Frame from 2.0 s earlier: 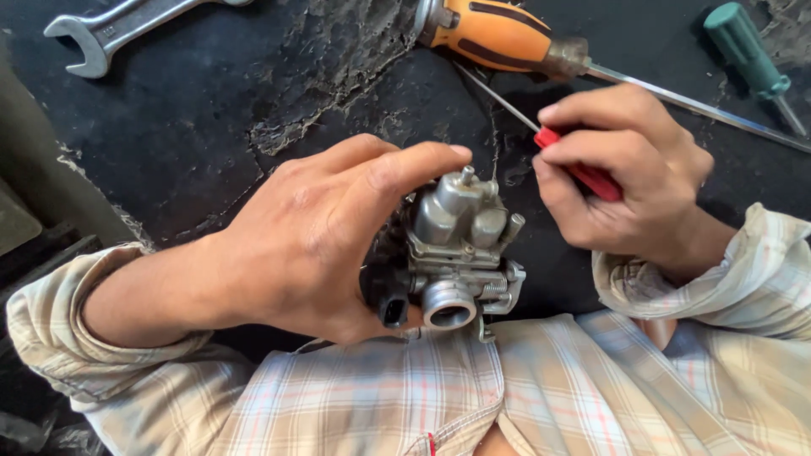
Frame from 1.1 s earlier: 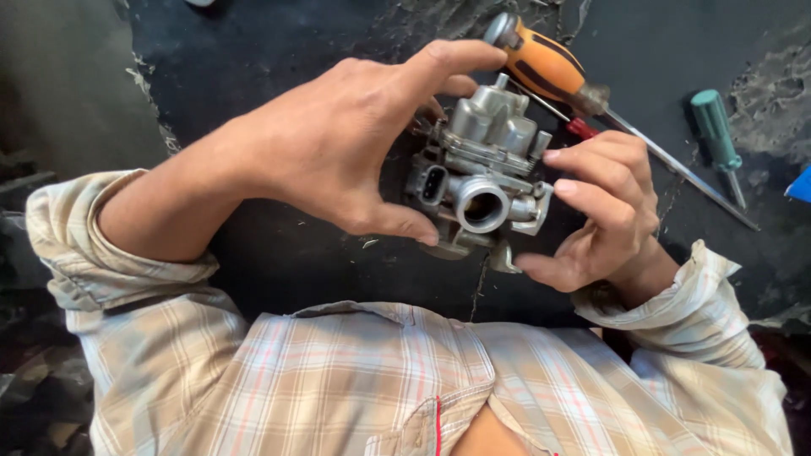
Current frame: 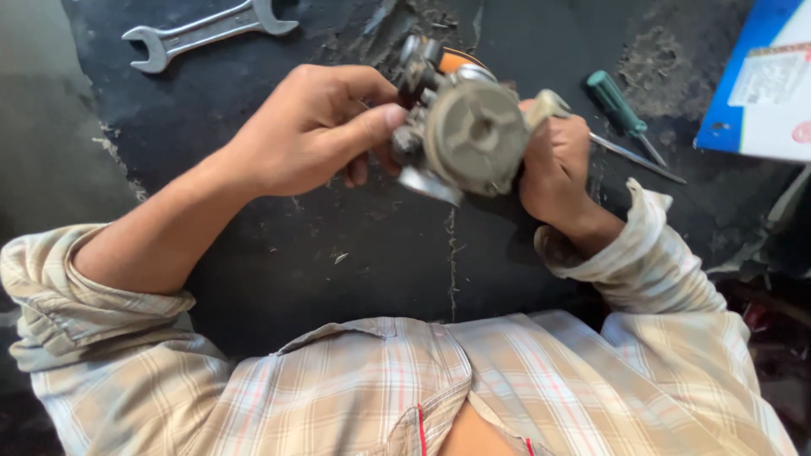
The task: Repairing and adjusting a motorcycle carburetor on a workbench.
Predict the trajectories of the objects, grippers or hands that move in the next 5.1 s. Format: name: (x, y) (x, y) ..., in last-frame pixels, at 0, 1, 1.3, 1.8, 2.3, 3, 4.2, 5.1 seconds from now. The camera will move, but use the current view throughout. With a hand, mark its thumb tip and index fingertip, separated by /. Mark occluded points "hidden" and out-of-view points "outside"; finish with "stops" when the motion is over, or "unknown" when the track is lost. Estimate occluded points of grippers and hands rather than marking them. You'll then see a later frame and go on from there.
metal motorcycle carburetor: (463, 129) (447, 114) (445, 117) (429, 122) (429, 140) (432, 144) (467, 155) (462, 152)
left hand: (397, 116)/(400, 133) (427, 177)/(424, 36) (446, 142)/(447, 56) (438, 122)/(435, 60) (441, 121)/(425, 58) (415, 100)/(412, 69) (466, 151)/(449, 97) (469, 170)/(446, 102)
right hand: (537, 128)/(494, 132) (512, 134)/(468, 132) (504, 135)/(466, 134) (481, 143)/(462, 148) (466, 161)/(456, 122) (525, 138)/(487, 120) (516, 160)/(541, 144) (520, 158)/(531, 158)

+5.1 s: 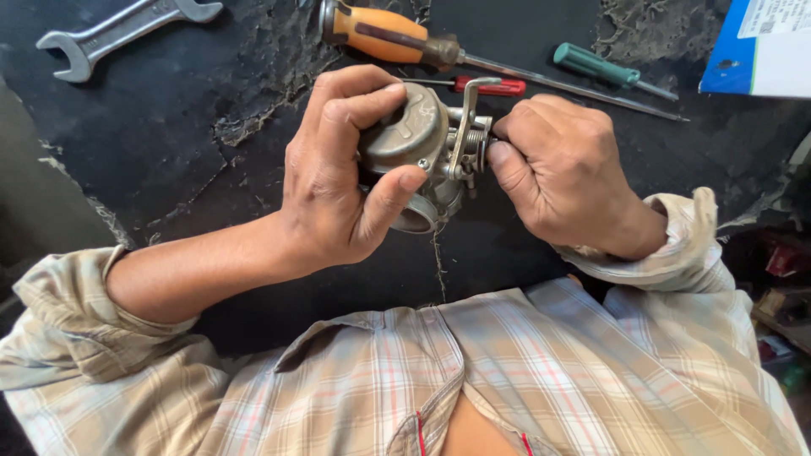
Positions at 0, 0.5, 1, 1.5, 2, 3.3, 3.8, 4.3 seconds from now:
metal motorcycle carburetor: (421, 149) (422, 151) (422, 155) (421, 147) (428, 143) (426, 151) (447, 123) (420, 140)
left hand: (422, 175)/(388, 98) (430, 176)/(387, 101) (433, 182)/(395, 103) (440, 186)/(394, 101) (449, 179)/(401, 98) (414, 153)/(379, 94) (441, 241)/(394, 64) (405, 213)/(378, 47)
right hand: (491, 146)/(505, 143) (490, 156)/(499, 134) (487, 159)/(509, 140) (491, 136)/(494, 156) (506, 124)/(498, 157) (514, 168)/(484, 102) (519, 107)/(484, 75) (492, 210)/(485, 89)

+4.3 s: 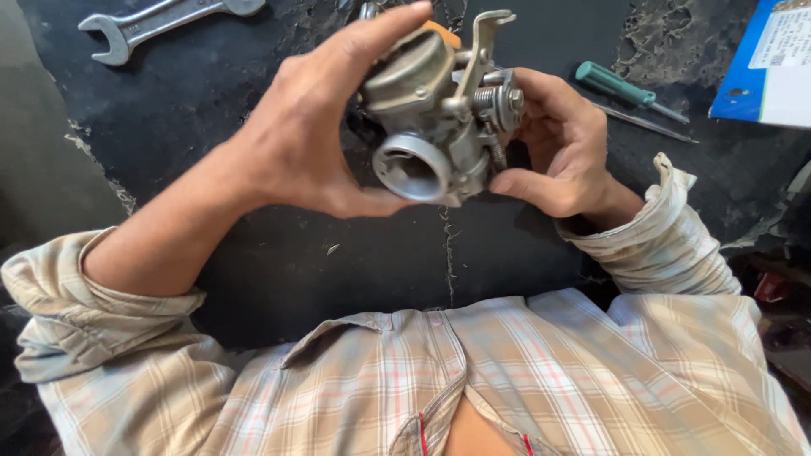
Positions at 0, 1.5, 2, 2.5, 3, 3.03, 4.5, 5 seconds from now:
left hand: (418, 185)/(413, 7) (391, 172)/(412, 27) (396, 172)/(417, 27) (396, 167)/(417, 26) (390, 164)/(414, 31) (388, 163)/(412, 30) (378, 158)/(418, 40) (377, 156)/(408, 42)
right hand: (501, 184)/(497, 74) (490, 153)/(510, 89) (484, 151)/(519, 107) (486, 152)/(521, 114) (489, 159)/(510, 106) (487, 157)/(510, 105) (471, 181)/(497, 65) (477, 161)/(482, 119)

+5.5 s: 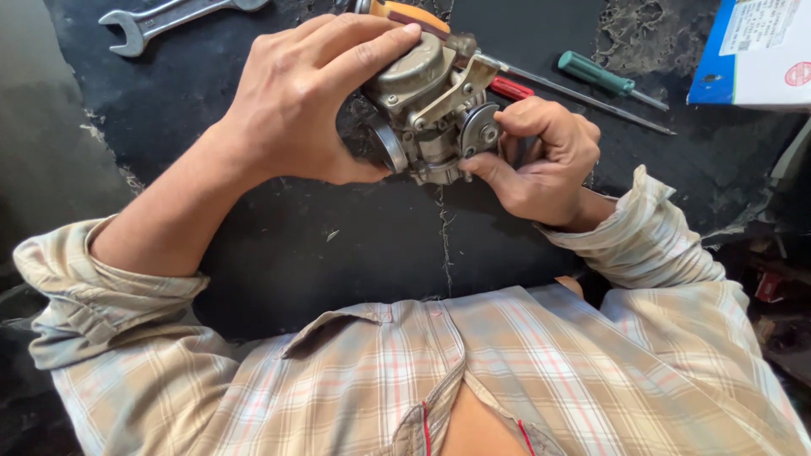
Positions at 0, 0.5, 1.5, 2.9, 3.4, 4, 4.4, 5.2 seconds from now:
metal motorcycle carburetor: (431, 108) (436, 103) (416, 122) (451, 128) (443, 183) (460, 110) (458, 114) (456, 116)
left hand: (379, 149)/(406, 38) (382, 132)/(406, 45) (431, 179)/(396, 61) (407, 210)/(407, 55) (388, 230)/(440, 73) (408, 164)/(416, 93) (409, 175)/(410, 96) (402, 178)/(402, 99)
right hand: (469, 158)/(507, 125) (473, 168)/(506, 108) (448, 120)/(436, 117) (483, 212)/(457, 69) (457, 264)/(472, 71) (449, 193)/(510, 38) (449, 194)/(505, 44) (452, 193)/(496, 38)

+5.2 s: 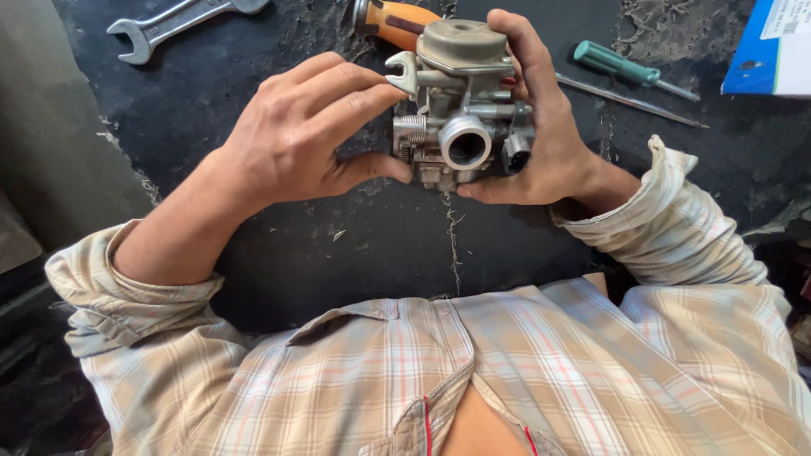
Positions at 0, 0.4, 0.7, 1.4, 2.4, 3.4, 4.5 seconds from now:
left hand: (404, 174)/(398, 92) (401, 179)/(395, 99) (402, 182)/(393, 99) (402, 181)/(389, 105) (393, 171)/(391, 107) (406, 168)/(401, 107) (424, 170)/(416, 112)
right hand: (459, 187)/(500, 16) (459, 187)/(497, 25) (456, 188)/(494, 21) (456, 188)/(492, 23) (457, 194)/(491, 27) (461, 192)/(491, 26) (471, 200)/(478, 40)

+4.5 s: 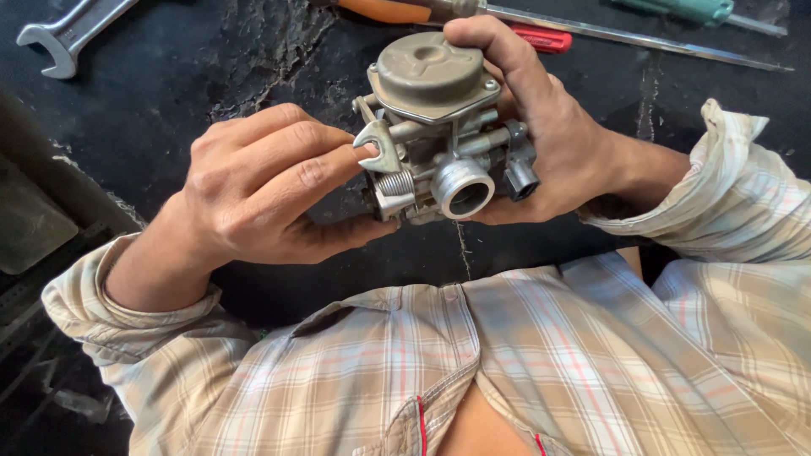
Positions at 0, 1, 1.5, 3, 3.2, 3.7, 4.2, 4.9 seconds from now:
metal motorcycle carburetor: (440, 130) (430, 125) (428, 130) (421, 110) (423, 90) (428, 99) (428, 101) (446, 112)
left hand: (394, 200)/(370, 146) (376, 180)/(352, 125) (367, 183)/(355, 136) (334, 151)/(343, 120) (347, 149)/(339, 105) (368, 174)/(352, 148) (373, 141)/(344, 135) (409, 171)/(379, 171)
right hand: (461, 216)/(454, 26) (457, 222)/(451, 40) (454, 228)/(452, 43) (446, 179)/(459, 31) (430, 146)/outside (456, 172)/outside (497, 292)/(559, 241) (479, 285)/(520, 235)

